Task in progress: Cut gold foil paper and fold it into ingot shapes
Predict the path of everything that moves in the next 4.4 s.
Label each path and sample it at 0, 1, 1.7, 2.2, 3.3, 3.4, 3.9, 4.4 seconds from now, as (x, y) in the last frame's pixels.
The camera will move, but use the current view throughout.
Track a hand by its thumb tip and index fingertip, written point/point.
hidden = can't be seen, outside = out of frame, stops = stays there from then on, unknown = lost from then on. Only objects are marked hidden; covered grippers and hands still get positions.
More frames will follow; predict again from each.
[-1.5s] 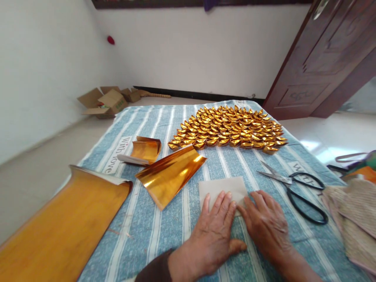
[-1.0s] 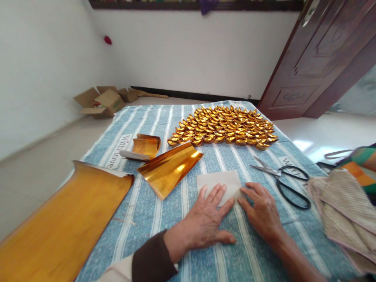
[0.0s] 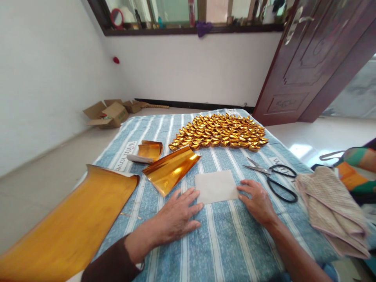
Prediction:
black-handled scissors: (268, 172) (266, 171) (261, 187) (257, 191) (253, 196) (255, 197) (251, 197) (255, 202)
white-backed gold foil sheet: (216, 187) (222, 183) (224, 184) (218, 184) stops
left hand: (196, 226)/(203, 208) (225, 186)/(222, 168) (224, 183)/(223, 163) (226, 188)/(228, 182) (229, 195)/(233, 185) stops
right hand: (241, 193)/(237, 188) (268, 179)/(270, 182) (271, 195)/(273, 196) (269, 199)/(270, 201) (259, 201)/(265, 212) (261, 204)/(267, 214) (257, 203)/(262, 213) (260, 208)/(265, 219)

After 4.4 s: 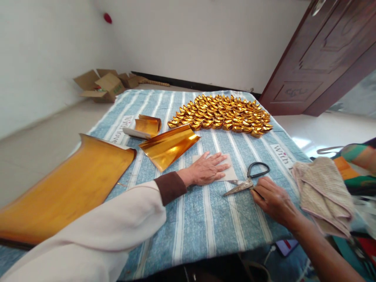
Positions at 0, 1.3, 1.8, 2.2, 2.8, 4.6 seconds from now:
black-handled scissors: (248, 184) (229, 182) (223, 185) (223, 194) (267, 158) (264, 160)
left hand: (224, 175)/(230, 167) (226, 173)/(231, 165) (230, 170)/(230, 158) (228, 168)/(229, 159) (216, 188)/(217, 167) (205, 163)/(209, 157)
right hand: (253, 189)/(256, 199) (234, 189)/(239, 198) (226, 190)/(228, 198) (230, 199)/(234, 209) (265, 161)/(268, 165) (221, 165)/(223, 146)

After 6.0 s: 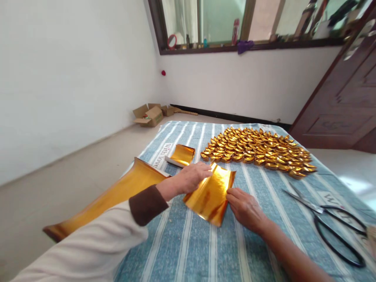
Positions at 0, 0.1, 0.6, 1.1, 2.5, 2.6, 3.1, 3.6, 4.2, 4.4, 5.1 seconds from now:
white-backed gold foil sheet: (211, 193) (220, 202) (248, 214) (244, 203) stops
left hand: (211, 186)/(215, 187) (213, 197)/(219, 197) (227, 219)/(227, 228) (225, 202)/(226, 206) (233, 206)/(236, 205) (233, 206)/(236, 204) (233, 206)/(236, 203) (240, 211)/(238, 201) (241, 212)/(238, 199) (243, 213)/(238, 198) (232, 215)/(237, 199)
right hand: (229, 199)/(226, 204) (241, 206)/(234, 208) (271, 228)/(265, 229) (264, 208)/(268, 213) (262, 206)/(264, 213) (262, 206)/(263, 212) (262, 204)/(265, 212) (263, 208)/(264, 217) (257, 207)/(262, 215) (250, 209)/(261, 215) (267, 216)/(266, 207)

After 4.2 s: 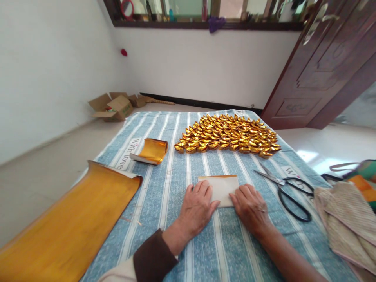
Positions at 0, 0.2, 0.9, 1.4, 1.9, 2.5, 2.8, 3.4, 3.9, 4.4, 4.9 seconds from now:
black-handled scissors: (280, 183) (280, 183) (280, 183) (280, 183) (281, 181) (271, 191) (262, 194) (259, 197) (256, 198) (256, 200) (263, 207)
left hand: (217, 202)/(214, 190) (218, 203)/(214, 189) (209, 207)/(213, 190) (200, 208)/(210, 193) (219, 193)/(221, 175) (218, 188)/(220, 170) (218, 187)/(218, 168) (228, 201)/(231, 193) (230, 203)/(232, 189) stops
right hand: (231, 194)/(236, 201) (225, 197)/(235, 200) (240, 200)/(240, 192) (252, 198)/(250, 192) (274, 190)/(281, 191) (281, 203)/(280, 204) (276, 205)/(275, 206) (271, 208)/(271, 210) (262, 208)/(264, 211) (264, 207)/(266, 217) (269, 215)/(272, 224)

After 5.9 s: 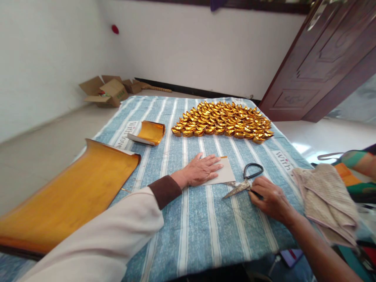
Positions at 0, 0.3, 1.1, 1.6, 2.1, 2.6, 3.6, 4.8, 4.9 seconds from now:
black-handled scissors: (246, 185) (240, 182) (246, 190) (257, 190) (259, 188) (238, 184) (230, 187) (221, 190) (219, 189)
right hand: (251, 191)/(253, 198) (245, 187)/(246, 195) (251, 195)/(252, 201) (263, 196)/(264, 202) (263, 194)/(264, 200) (245, 189)/(247, 197) (236, 192)/(238, 202) (226, 194)/(229, 203) (225, 194)/(228, 204)

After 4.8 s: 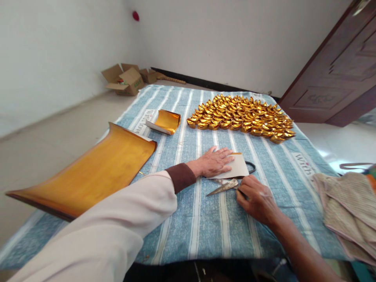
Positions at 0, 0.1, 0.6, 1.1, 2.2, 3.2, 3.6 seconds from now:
black-handled scissors: (233, 183) (231, 182) (284, 170) (282, 165) stops
white-backed gold foil sheet: (227, 165) (226, 165) (226, 165) (223, 164) (222, 165) (160, 114) (160, 123)
left hand: (231, 169)/(234, 159) (231, 168)/(234, 159) (229, 168)/(231, 157) (220, 178)/(225, 165) (218, 156)/(218, 154) (154, 116)/(151, 115) (150, 109)/(147, 107)
right hand: (238, 188)/(240, 197) (237, 188)/(239, 198) (283, 176)/(282, 181) (238, 179)/(236, 165) (231, 161)/(230, 151) (217, 152)/(217, 150) (218, 154)/(218, 152)

